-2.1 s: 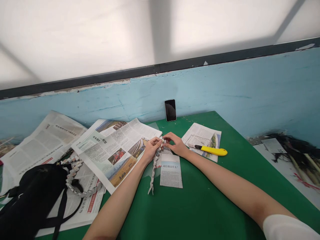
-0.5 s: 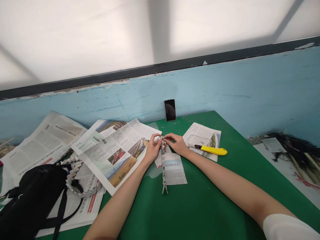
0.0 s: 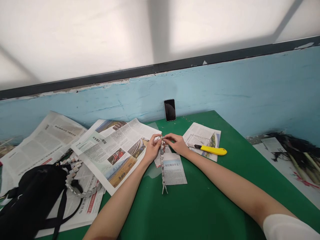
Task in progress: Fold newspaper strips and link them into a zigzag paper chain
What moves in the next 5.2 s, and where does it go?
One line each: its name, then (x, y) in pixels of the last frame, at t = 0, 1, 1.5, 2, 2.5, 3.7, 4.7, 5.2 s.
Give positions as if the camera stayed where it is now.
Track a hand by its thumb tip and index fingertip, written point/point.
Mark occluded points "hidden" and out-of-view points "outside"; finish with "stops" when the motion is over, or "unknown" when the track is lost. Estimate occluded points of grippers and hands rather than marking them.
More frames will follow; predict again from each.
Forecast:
zigzag newspaper chain: (162, 164) (162, 165) (162, 164) (158, 163) (157, 163) (156, 163) (157, 158) (156, 163)
right hand: (165, 140)/(163, 139) (164, 139)/(163, 138) (165, 139)/(162, 137) (164, 139)/(163, 138) (165, 138)/(166, 138) (168, 133)/(167, 134) (180, 225)/(156, 208) unknown

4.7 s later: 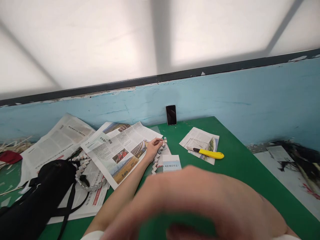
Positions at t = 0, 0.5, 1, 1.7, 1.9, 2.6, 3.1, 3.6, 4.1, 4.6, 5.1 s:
zigzag newspaper chain: (158, 159) (157, 164) (158, 163) (160, 171) (160, 171) (163, 164) stops
small newspaper piece with blue headline: (172, 165) (172, 165) (172, 165) (173, 165) (173, 166) (175, 146) (175, 145) (172, 147) (175, 149) (180, 155) (181, 156)
left hand: (163, 142)/(163, 141) (164, 143)/(163, 142) (164, 142)/(163, 140) (166, 144)/(167, 143) (166, 144)/(167, 143) (168, 144)/(166, 135) (168, 146)/(169, 142) (164, 143)/(165, 141) (175, 150)/(172, 145) (189, 151)/(184, 150) (186, 149)/(184, 149)

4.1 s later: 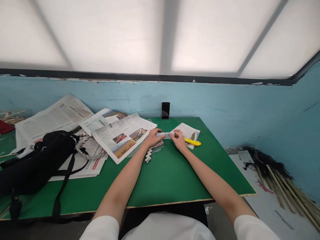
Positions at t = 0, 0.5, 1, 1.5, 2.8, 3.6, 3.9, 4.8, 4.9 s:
small newspaper piece with blue headline: (165, 135) (169, 139) (169, 140) (169, 140) (173, 139) (172, 138) (175, 137) stops
left hand: (165, 136)/(163, 133) (175, 136)/(172, 136) (173, 135)/(172, 136) (173, 135)/(173, 137) (173, 135)/(174, 139) (172, 135)/(174, 139) (174, 136)/(174, 140) (175, 137)/(172, 138) (174, 136)/(172, 138)
right hand: (170, 134)/(171, 136) (172, 133)/(173, 136) (173, 133)/(174, 137) (173, 133)/(174, 137) (171, 133)/(170, 136) (172, 132)/(170, 135) (178, 129)/(175, 131) unknown

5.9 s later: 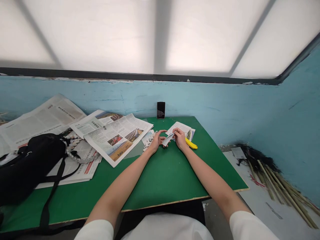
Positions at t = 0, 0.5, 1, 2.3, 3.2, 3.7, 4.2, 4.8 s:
small newspaper piece with blue headline: (168, 139) (168, 135) (166, 138) (167, 137) (169, 133) (166, 132) (165, 132) (168, 134)
left hand: (162, 131)/(168, 134) (170, 136)/(169, 138) (170, 136)/(168, 138) (167, 135)/(167, 141) (166, 133)/(167, 137) (162, 132)/(163, 131) (160, 131)/(161, 130) (165, 133)/(165, 135)
right hand: (173, 132)/(173, 132) (173, 129)/(169, 133) (169, 132)/(166, 134) (167, 132)/(165, 135) (176, 129)/(172, 130) (172, 130)/(170, 129) (172, 131)/(170, 130) (173, 130)/(173, 132)

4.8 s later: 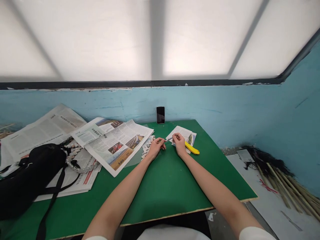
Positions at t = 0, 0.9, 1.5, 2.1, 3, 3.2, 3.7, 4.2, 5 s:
left hand: (165, 139)/(166, 141) (167, 142)/(167, 146) (168, 142)/(168, 147) (168, 143)/(168, 148) (168, 143)/(169, 147) (167, 144)/(169, 146) (166, 142)/(169, 146) (167, 143)/(168, 145) (168, 142)/(168, 143)
right hand: (173, 135)/(173, 137) (166, 139)/(164, 141) (166, 139)/(165, 141) (169, 136)/(167, 138) (169, 141)/(162, 136) (170, 143)/(162, 137) (169, 144)/(161, 140) (167, 139)/(163, 138) (168, 137)/(167, 140)

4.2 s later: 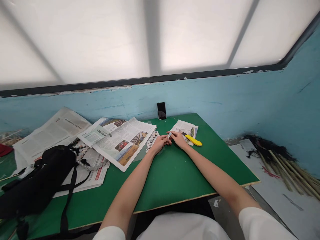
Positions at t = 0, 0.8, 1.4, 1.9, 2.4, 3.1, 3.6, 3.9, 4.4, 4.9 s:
small newspaper piece with blue headline: (169, 136) (169, 135) (166, 135) (167, 135) (167, 135) (168, 134) (166, 134) (164, 133) stops
left hand: (170, 137)/(171, 139) (170, 136)/(171, 137) (165, 132)/(165, 134) (167, 134)/(166, 137) (168, 134)/(167, 137) (169, 135)/(168, 137) (170, 136)/(169, 139) (168, 134)/(167, 138) (167, 133)/(166, 137) (166, 133)/(165, 137)

